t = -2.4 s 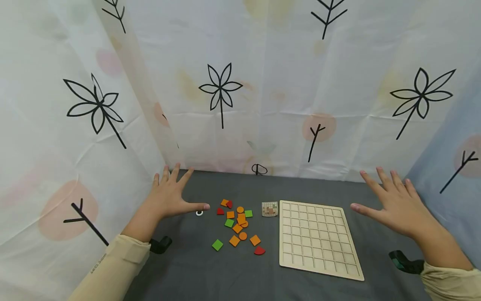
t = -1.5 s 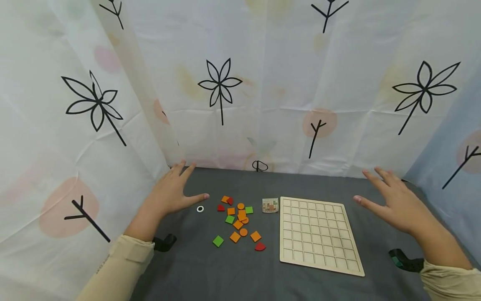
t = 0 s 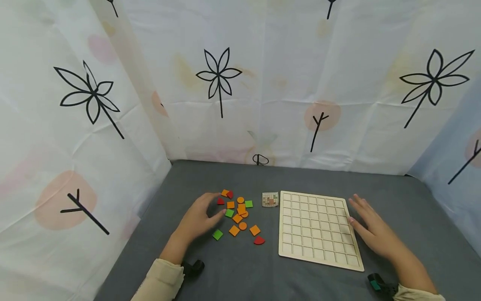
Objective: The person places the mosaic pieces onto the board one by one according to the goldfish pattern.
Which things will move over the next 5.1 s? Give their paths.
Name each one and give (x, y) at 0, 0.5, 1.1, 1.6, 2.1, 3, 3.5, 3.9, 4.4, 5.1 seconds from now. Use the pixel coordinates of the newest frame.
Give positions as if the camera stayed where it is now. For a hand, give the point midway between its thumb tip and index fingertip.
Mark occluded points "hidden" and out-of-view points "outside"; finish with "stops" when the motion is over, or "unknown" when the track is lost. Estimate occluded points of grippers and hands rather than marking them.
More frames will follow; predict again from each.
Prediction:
orange round piece: (243, 226) (243, 226) (243, 226) (243, 226) (242, 225) (245, 219) (256, 213) (267, 211) (277, 211) (289, 209)
left hand: (222, 204) (237, 219) (245, 225) (245, 227) (245, 228) (247, 222) (259, 217) (270, 214) (280, 213) (291, 211)
right hand: (349, 209) (342, 213) (340, 219) (340, 218) unknown

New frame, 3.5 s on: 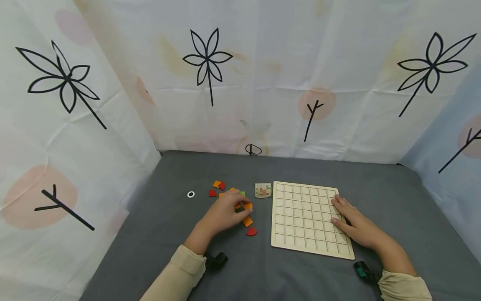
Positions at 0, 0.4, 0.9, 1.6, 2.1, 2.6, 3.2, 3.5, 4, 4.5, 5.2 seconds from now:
orange round piece: (249, 206) (259, 203) (270, 203) (281, 200) stops
left hand: (251, 210) (262, 207) (273, 206) (284, 203) (283, 201) (284, 203) (282, 204) (268, 203) (235, 206) (237, 209) (231, 207)

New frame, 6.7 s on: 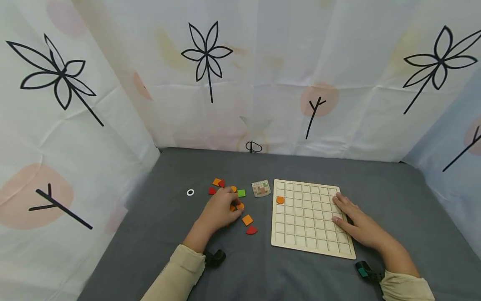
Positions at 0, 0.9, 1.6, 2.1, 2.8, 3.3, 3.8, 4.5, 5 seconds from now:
orange round piece: (240, 207) (241, 203) (269, 207) (281, 216) stops
left hand: (241, 210) (242, 206) (269, 209) (284, 218) (280, 219) (262, 201) (238, 187) (235, 189) (233, 189)

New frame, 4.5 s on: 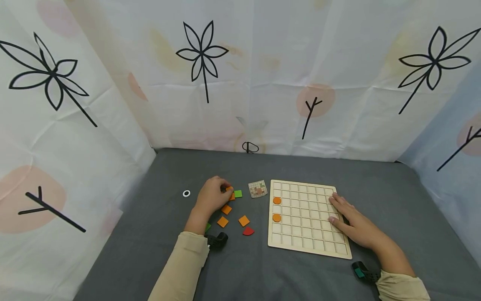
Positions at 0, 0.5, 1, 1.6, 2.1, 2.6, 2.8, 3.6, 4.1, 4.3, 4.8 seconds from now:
orange round piece: (229, 189) (228, 189) (234, 186) (267, 201) (287, 227) stops
left hand: (231, 189) (229, 189) (235, 188) (268, 205) (290, 232) (291, 233) (291, 234) (290, 231) (289, 231) (285, 229) (257, 218)

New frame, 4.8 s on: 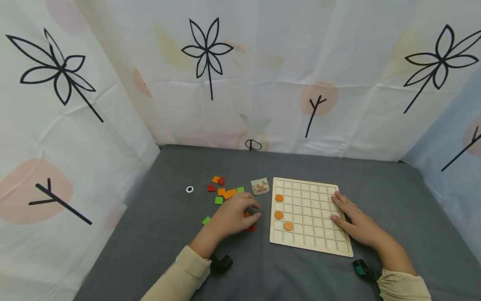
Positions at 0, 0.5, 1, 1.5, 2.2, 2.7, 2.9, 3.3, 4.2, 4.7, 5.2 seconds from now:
red quarter-circle piece: (211, 189) (211, 189) (211, 189) (211, 188) (210, 190) (210, 190) (211, 187) (238, 187) (299, 227) stops
left hand: (260, 215) (216, 191) (208, 190) (212, 191) (211, 192) (212, 192) (215, 190) (241, 190) (301, 230) (297, 228) (297, 232)

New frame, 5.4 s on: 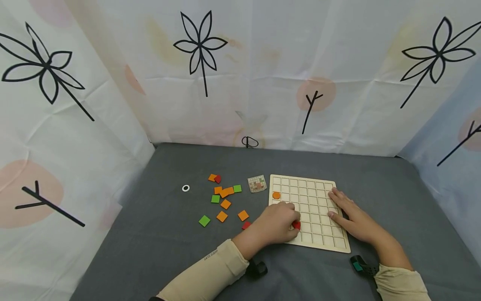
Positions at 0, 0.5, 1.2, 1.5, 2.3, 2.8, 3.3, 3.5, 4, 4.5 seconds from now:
black-and-white eye piece: (186, 188) (186, 188) (186, 188) (186, 188) (186, 188) (186, 189) (201, 185) (225, 185) (288, 206) (295, 214)
left hand: (295, 230) (297, 230) (294, 227) (284, 218) (194, 184) (186, 191) (203, 187) (227, 187) (290, 209) (297, 216)

